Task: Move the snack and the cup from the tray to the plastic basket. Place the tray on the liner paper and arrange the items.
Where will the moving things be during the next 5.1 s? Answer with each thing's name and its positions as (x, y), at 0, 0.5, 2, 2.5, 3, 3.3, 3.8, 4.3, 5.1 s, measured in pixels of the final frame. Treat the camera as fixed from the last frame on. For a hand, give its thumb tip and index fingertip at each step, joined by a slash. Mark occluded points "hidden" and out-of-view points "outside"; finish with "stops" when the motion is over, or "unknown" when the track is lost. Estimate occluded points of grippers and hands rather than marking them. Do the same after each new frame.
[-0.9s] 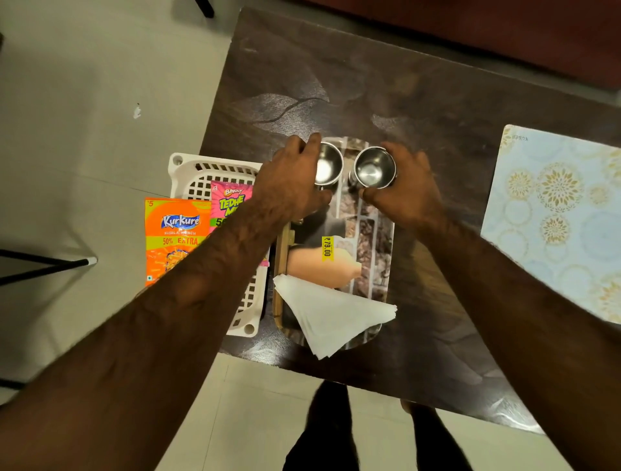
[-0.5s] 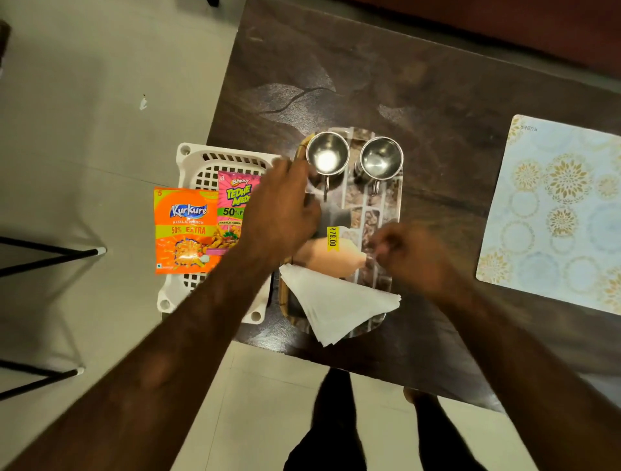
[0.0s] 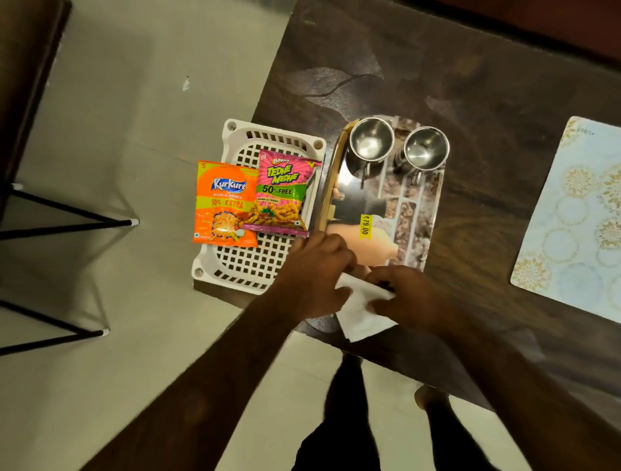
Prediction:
orange Kurkure snack packet: (226, 205) (226, 205) (335, 208) (348, 221) (354, 224) (346, 215) (347, 216) (364, 226) (364, 226)
pink Tedhe Medhe snack packet: (282, 192) (282, 192) (416, 235) (418, 229) (415, 226) (415, 227) (427, 244) stops
folded white paper napkin: (361, 309) (351, 305) (377, 303) stops
white plastic basket: (259, 209) (259, 209) (259, 209) (259, 209) (259, 209) (259, 209) (259, 209) (262, 207) (261, 223)
left hand: (348, 291)/(351, 265) (328, 274)/(326, 258) (317, 194)/(320, 186) (328, 212)/(329, 200) (357, 246)/(356, 203) (353, 250)/(359, 202) (344, 242)/(344, 202) (281, 249)/(274, 205) (276, 270)/(274, 221)
right hand: (369, 309)/(364, 294) (362, 300)/(361, 287) (404, 254)/(424, 230) (415, 249)/(424, 213) (415, 242)/(432, 210) (414, 242)/(425, 208) (436, 244)/(421, 230) (455, 255)/(442, 243) (458, 264)/(446, 251)

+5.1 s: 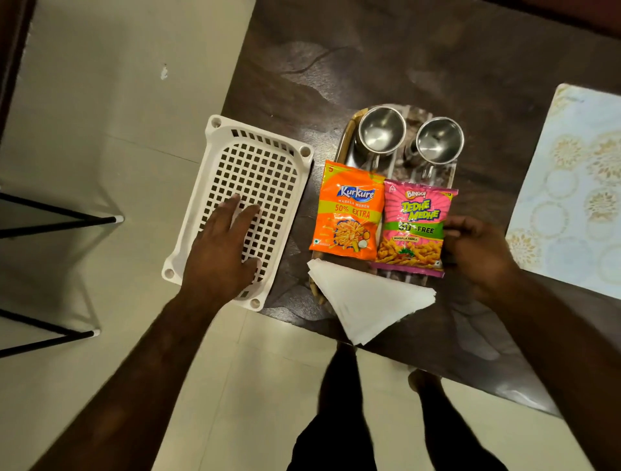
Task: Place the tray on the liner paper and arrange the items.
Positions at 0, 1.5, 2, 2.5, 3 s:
orange Kurkure snack packet: (348, 212) (403, 208) outside outside outside
pink Tedhe Medhe snack packet: (414, 228) (576, 283) outside outside outside
folded white paper napkin: (367, 299) (438, 298) outside outside outside
printed serving tray: (386, 214) (424, 249) outside outside outside
steel cup: (381, 132) (506, 168) outside outside outside
steel cup: (439, 142) (541, 227) outside outside outside
left hand: (255, 259)/(251, 208) (353, 286)/(340, 245) (618, 208)/(583, 174) outside/(615, 142) (610, 170)/(587, 133)
right hand: (444, 244)/(432, 231) (579, 137)/(545, 169) outside outside outside

